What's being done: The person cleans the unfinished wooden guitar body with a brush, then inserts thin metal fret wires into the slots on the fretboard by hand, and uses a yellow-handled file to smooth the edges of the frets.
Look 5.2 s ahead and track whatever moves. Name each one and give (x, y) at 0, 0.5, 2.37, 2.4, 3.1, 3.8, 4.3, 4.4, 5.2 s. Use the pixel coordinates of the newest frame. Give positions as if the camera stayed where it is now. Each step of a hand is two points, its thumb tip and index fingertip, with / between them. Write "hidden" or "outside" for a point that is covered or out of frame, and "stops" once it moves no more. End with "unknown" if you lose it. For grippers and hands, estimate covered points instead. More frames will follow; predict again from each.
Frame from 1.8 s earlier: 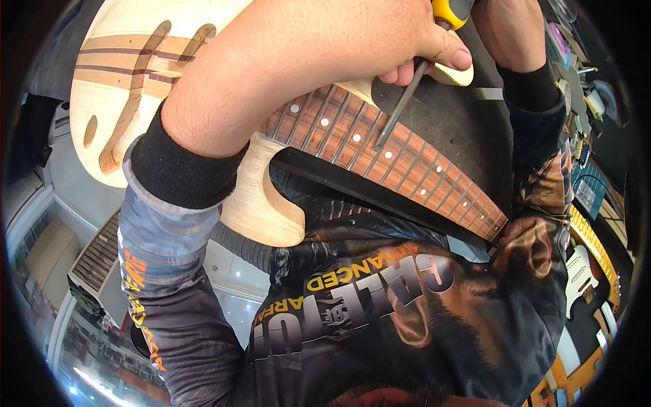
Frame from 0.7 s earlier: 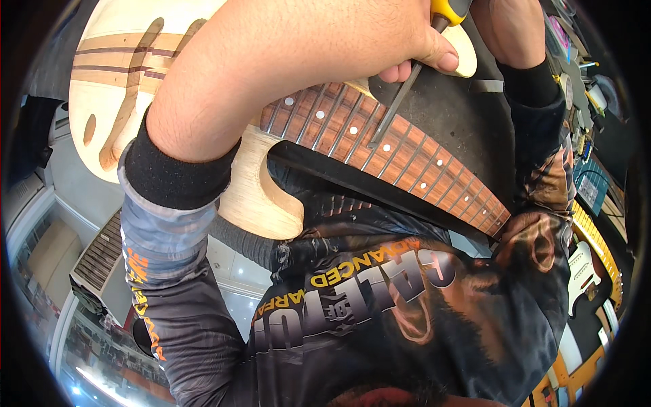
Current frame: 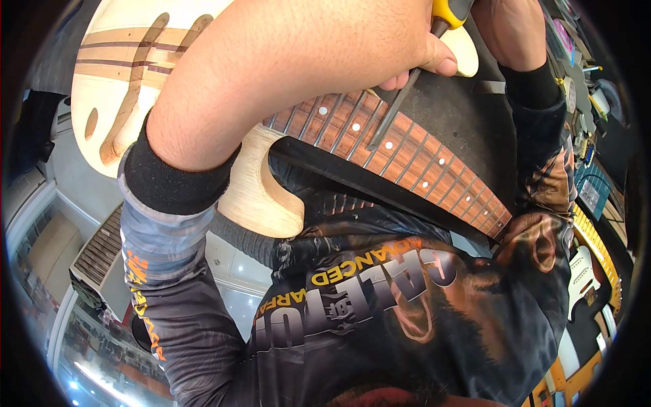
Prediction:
yellow-handled metal file: (419, 69) (416, 73) (443, 45) (461, 41) (529, 141) (563, 74) stops
thin metal blade: (490, 88) (490, 88) (490, 88) (490, 88) (490, 88) (487, 94) (493, 106) (512, 115) (322, 153)
left hand: (462, 69)/outside (463, 65)/outside (485, 25)/outside (491, 24)/outside (151, 209)/(134, 150) (242, 225)/(229, 233) (235, 217)/(221, 224) (233, 214)/(213, 219) (320, 175)/(317, 157)

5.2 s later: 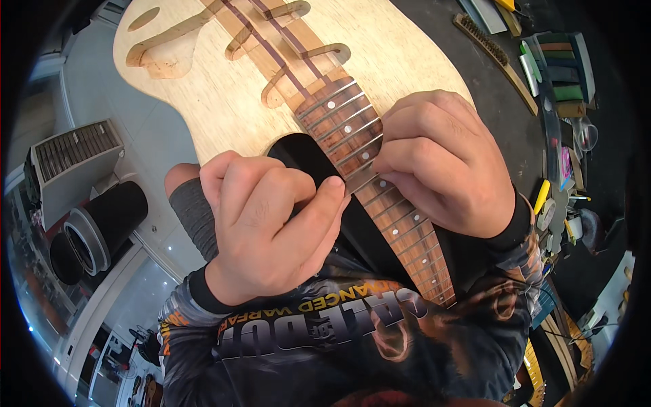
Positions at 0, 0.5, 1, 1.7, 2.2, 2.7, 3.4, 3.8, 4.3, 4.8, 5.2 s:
thin metal blade: (360, 178) (366, 195) (361, 182) (361, 181) (359, 192) (353, 187) (351, 187) (356, 197) (345, 187) (355, 198) (352, 191)
left hand: (324, 198)/(337, 182) (329, 214)/(337, 199) (331, 207)/(335, 197) (324, 203)/(325, 191) (326, 206)/(335, 195) (326, 198)/(331, 192) (331, 205)/(330, 194) (334, 213)/(339, 201) (330, 199)/(333, 189) (332, 206)/(336, 198) (333, 204)/(338, 196)
right hand: (391, 170)/(383, 155) (397, 190)/(385, 168) (393, 182)/(386, 156) (391, 178)/(385, 153) (391, 189)/(383, 167) (386, 185)/(378, 161) (386, 183)/(380, 161) (389, 194)/(381, 175) (387, 179)/(380, 163) (384, 192)/(378, 177) (381, 189)/(377, 177)

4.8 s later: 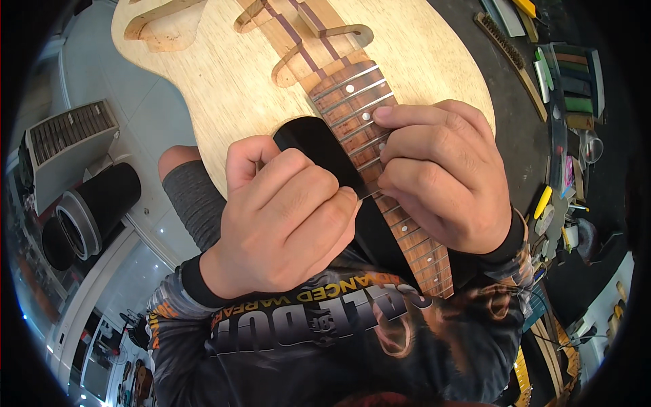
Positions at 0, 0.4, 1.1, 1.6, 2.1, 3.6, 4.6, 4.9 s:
thin metal blade: (369, 194) (368, 189) (373, 175) (371, 187) (379, 151) (370, 173) (375, 180) (371, 172)
left hand: (336, 198)/(343, 190) (337, 196)/(344, 189) (333, 189)/(342, 184) (340, 197)/(345, 192) (323, 173)/(333, 171) (331, 184)/(342, 182) (337, 189)/(358, 179) (334, 183)/(353, 174)
right hand: (392, 186)/(390, 172) (390, 183)/(389, 171) (397, 172)/(392, 147) (395, 182)/(396, 169) (430, 126)/(430, 95) (398, 169)/(399, 152) (401, 173)/(400, 159) (398, 165)/(400, 152)

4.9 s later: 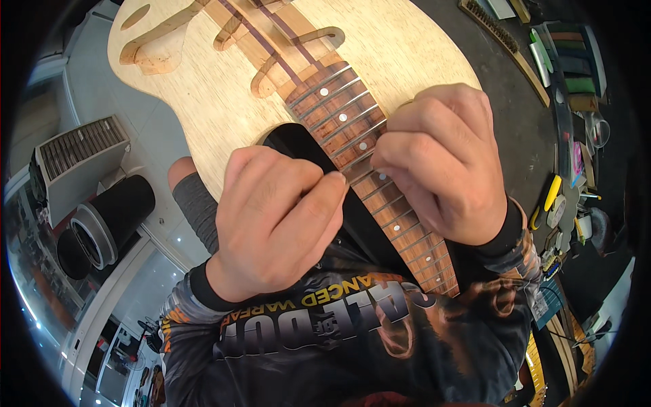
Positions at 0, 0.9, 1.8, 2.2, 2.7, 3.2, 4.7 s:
thin metal blade: (359, 174) (367, 180) (365, 163) (367, 160) (369, 163) (372, 169) (376, 154)
left hand: (325, 187)/(339, 177) (333, 190)/(348, 179) (332, 186)/(347, 169) (333, 179)/(349, 168) (334, 179)/(351, 168) (338, 193)/(352, 169) (340, 172)/(356, 163)
right hand: (389, 165)/(386, 151) (395, 168)/(390, 156) (396, 159)/(390, 146) (396, 157)/(393, 142) (398, 157)/(394, 141) (399, 161)/(396, 147) (403, 150)/(402, 138)

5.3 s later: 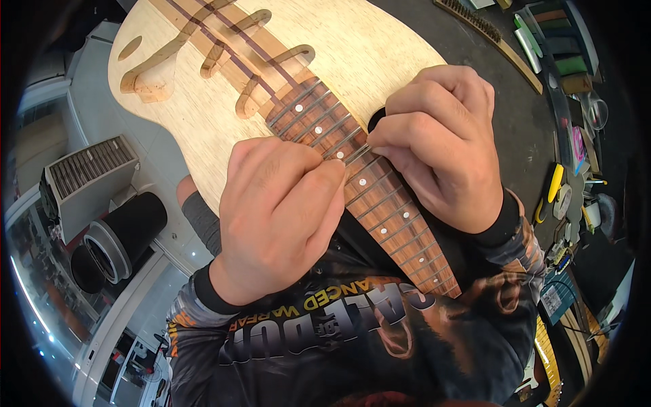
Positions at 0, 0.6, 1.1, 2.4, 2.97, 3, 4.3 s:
thin metal blade: (357, 155) (361, 160) (364, 168) hidden (159, 193) (161, 195) (351, 135)
left hand: (327, 179)/(338, 169) (333, 192)/(340, 169) (331, 195)/(341, 172) (215, 192)/(210, 195) (155, 218)/(158, 225) (154, 220)/(157, 226) (320, 155)/(316, 152)
right hand: (386, 152)/(380, 140) (393, 144)/(392, 135) (393, 149)/(391, 140) (273, 290)/(248, 266) (210, 370)/(197, 356) (207, 373)/(194, 360) (446, 106)/(424, 91)

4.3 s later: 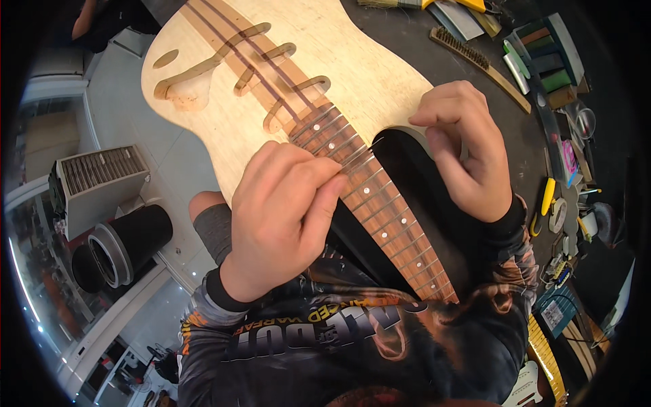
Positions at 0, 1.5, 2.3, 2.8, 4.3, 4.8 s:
thin metal blade: (360, 156) (368, 174) (365, 171) (363, 177) (359, 185) (356, 179)
left hand: (333, 172)/(330, 168) (340, 188)/(351, 175) (337, 188)/(350, 173) (335, 193)/(344, 179) (330, 195)/(337, 183) (331, 192)/(339, 181)
right hand: (441, 131)/(422, 118) (392, 163)/(392, 150) (392, 163)/(390, 148) (389, 168)/(388, 153) (387, 174)/(382, 161) (381, 173)/(379, 159)

